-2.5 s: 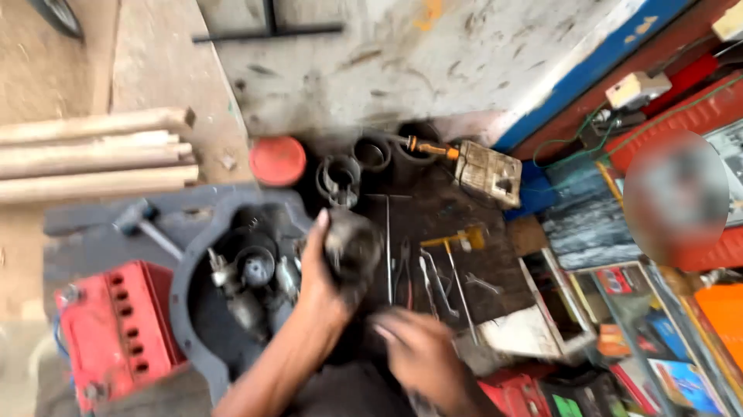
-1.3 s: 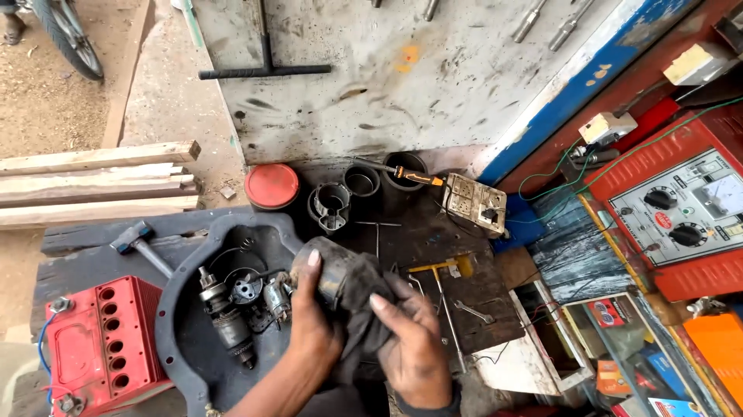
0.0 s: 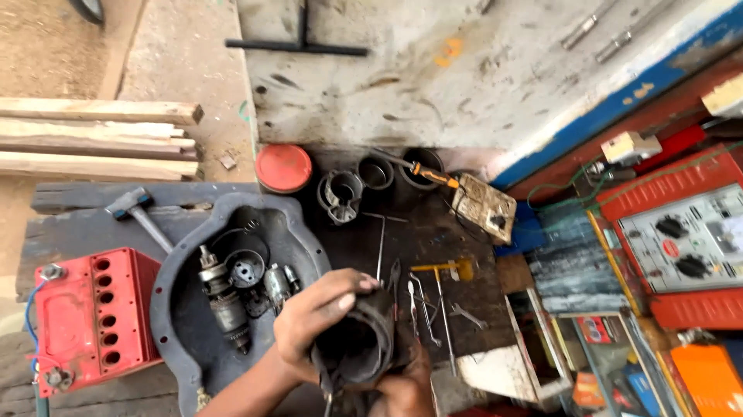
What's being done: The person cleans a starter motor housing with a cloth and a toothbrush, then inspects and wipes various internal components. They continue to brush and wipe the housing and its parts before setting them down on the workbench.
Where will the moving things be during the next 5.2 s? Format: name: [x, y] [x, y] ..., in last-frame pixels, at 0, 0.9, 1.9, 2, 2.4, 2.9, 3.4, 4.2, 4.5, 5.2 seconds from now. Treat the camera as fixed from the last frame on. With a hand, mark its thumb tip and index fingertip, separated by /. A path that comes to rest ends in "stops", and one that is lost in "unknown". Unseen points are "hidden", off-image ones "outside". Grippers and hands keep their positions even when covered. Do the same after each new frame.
cylindrical metal starter motor housing: [354, 342] [312, 308] [303, 291] [294, 267] [286, 285] [312, 286] [325, 287] [333, 288] [333, 291] [337, 295]
dark cleaning cloth: [389, 353] [327, 362] [332, 346] [318, 337] [419, 329] [391, 325] [365, 307] [385, 339] [402, 335] [419, 364]
left hand: [378, 369]/[352, 295] [326, 299]/[302, 263] [282, 303]/[318, 241] [259, 270]/[310, 230] [240, 271]/[322, 248] [275, 271]/[325, 257] [304, 273]/[322, 261] [319, 266]/[336, 262] [320, 267]/[337, 261] [323, 271]/[340, 267]
right hand: [372, 366]/[371, 313] [334, 358]/[329, 351] [347, 356]/[329, 331] [343, 364]/[312, 324] [407, 324]/[417, 301] [387, 322]/[389, 315] [337, 326]/[340, 320] [414, 337]/[413, 334] [445, 328]/[439, 327] [446, 388]/[453, 373]

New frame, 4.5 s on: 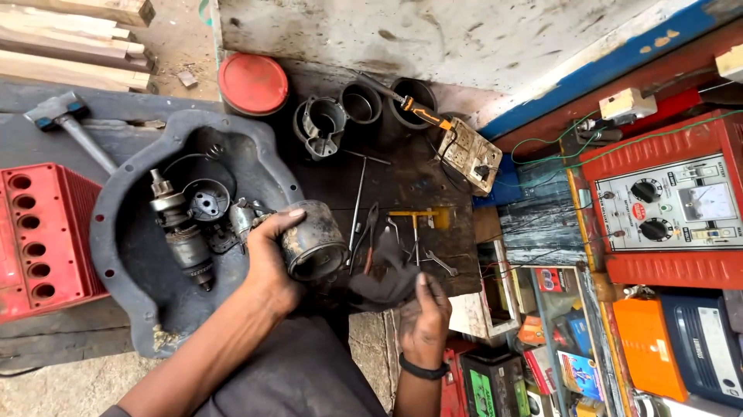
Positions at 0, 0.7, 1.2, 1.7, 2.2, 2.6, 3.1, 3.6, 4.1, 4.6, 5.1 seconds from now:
cylindrical metal starter motor housing: [311, 240] [315, 243] [323, 247] [339, 273] [338, 281] [331, 275] [306, 242] [304, 241] [292, 231] [299, 232] [291, 231]
dark cleaning cloth: [381, 284] [402, 316] [332, 311] [328, 340] [325, 332] [323, 325] [319, 315] [316, 301] [312, 292] [305, 290] [368, 310]
left hand: [296, 212]/[316, 207] [300, 217]/[319, 213] [311, 232]/[327, 222] [341, 280]/[350, 240] [343, 292]/[350, 251] [334, 280]/[337, 241] [293, 230]/[312, 218] [282, 231]/[305, 216] [267, 217]/[289, 201] [279, 226]/[303, 210] [269, 214]/[291, 197]
right hand: [424, 279]/[418, 278] [426, 342]/[434, 328] [328, 296]/[332, 279] [322, 319]/[319, 305] [318, 317]/[322, 274] [320, 322]/[324, 279] [321, 334]/[315, 270] [314, 319]/[314, 262] [319, 327]/[306, 271] [306, 310]/[307, 255] [406, 354]/[383, 352]

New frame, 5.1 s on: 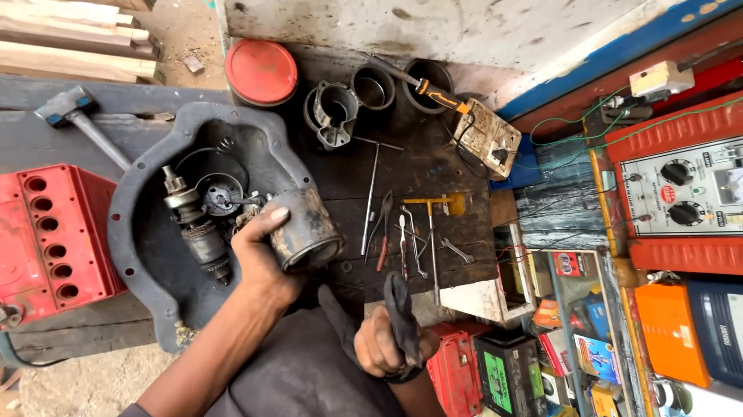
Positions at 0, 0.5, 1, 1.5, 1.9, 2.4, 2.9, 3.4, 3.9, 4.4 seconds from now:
cylindrical metal starter motor housing: [303, 231] [326, 246] [329, 252] [333, 258] [335, 249] [342, 265] [364, 276] [329, 260] [333, 285] [370, 255]
dark cleaning cloth: [389, 319] [384, 314] [381, 332] [388, 338] [383, 298] [373, 264] [376, 286] [395, 283] [335, 222] [335, 222]
white toothbrush: [403, 246] [403, 246] [403, 246] [403, 246] [403, 246] [403, 246] [403, 246] [403, 246] [410, 244] [428, 261]
left hand: [281, 214]/[302, 195] [307, 224]/[330, 214] [313, 226]/[334, 220] [316, 229]/[337, 224] [319, 214]/[335, 223] [333, 227]/[340, 235] [355, 238]/[370, 255] [312, 227]/[334, 234] [312, 264]/[333, 253] [373, 238]/[376, 240]
right hand: [426, 354]/[403, 353] [374, 307]/[385, 311] [418, 310]/[407, 303] [434, 326]/[422, 323] [389, 283]/[391, 271] [375, 282]/[358, 260] [405, 304]/[387, 284] [423, 264]/[424, 253] [396, 261]/[401, 256] [419, 285]/[422, 280]

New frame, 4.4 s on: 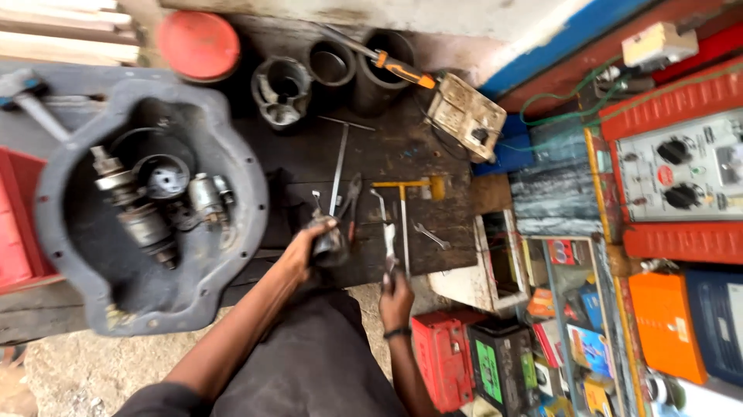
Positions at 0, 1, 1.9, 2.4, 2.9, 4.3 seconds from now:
cylindrical metal starter motor housing: [327, 242] [330, 237] [328, 235] [333, 231] [334, 238] [381, 257]
white toothbrush: [390, 251] [351, 260] hidden hidden [409, 313] hidden
left hand: [330, 224]/[337, 226] [342, 224]/[321, 228] [339, 221]/[311, 224] [340, 220]/[308, 222] [327, 210]/[336, 209] [360, 237]/[378, 229]
right hand: [386, 275]/[390, 270] [338, 288]/[340, 280] [338, 278]/[338, 272] [338, 284]/[338, 275] [412, 319]/[395, 302] [380, 317]/[376, 311]

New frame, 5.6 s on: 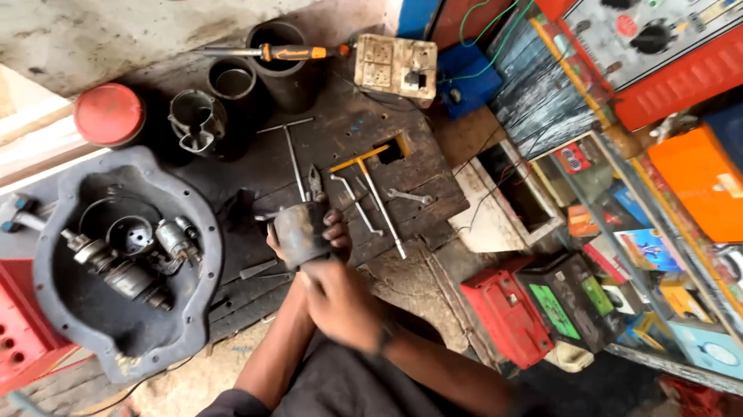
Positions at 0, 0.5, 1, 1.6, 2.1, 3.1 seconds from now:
cylindrical metal starter motor housing: [303, 234] [300, 227] [312, 230] [323, 237] [332, 256] [310, 233]
white toothbrush: [311, 278] [312, 283] [326, 287] [366, 283] [359, 214] [335, 281]
left hand: [264, 227]/[316, 199] [262, 225]/[316, 196] [275, 225]/[326, 202] [281, 222]/[344, 203] [285, 227]/[332, 214] [269, 221]/[338, 210]
right hand: [306, 280]/[304, 275] [317, 302]/[308, 290] [327, 293]/[313, 282] [382, 320]/[381, 303] [338, 265]/[346, 206] [351, 319]/[342, 286]

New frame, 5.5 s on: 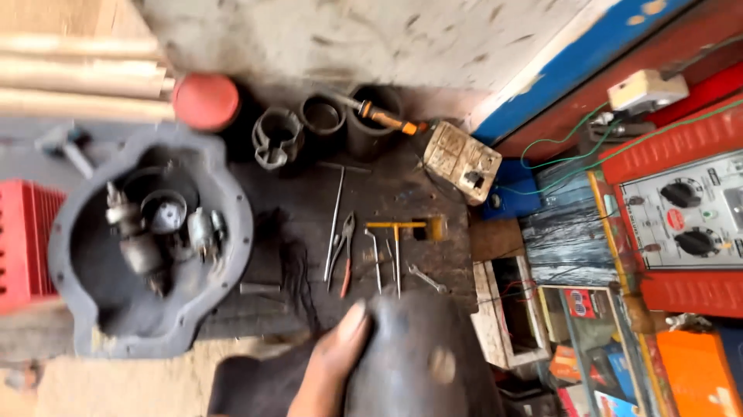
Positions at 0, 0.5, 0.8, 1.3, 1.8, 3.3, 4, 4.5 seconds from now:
cylindrical metal starter motor housing: [418, 359] [384, 320] [379, 309] [378, 309] [365, 289] [358, 304] [363, 292] [381, 307]
white toothbrush: hidden hidden [401, 367] [367, 394] [362, 377] [415, 331] [401, 341] [381, 355]
left hand: [353, 334]/[365, 327] [340, 270]/[414, 283] [325, 280]/[389, 267] [328, 281]/[392, 266] [316, 270]/[358, 242] [320, 298]/[362, 282] [323, 320]/[359, 267] [351, 336]/[386, 276]

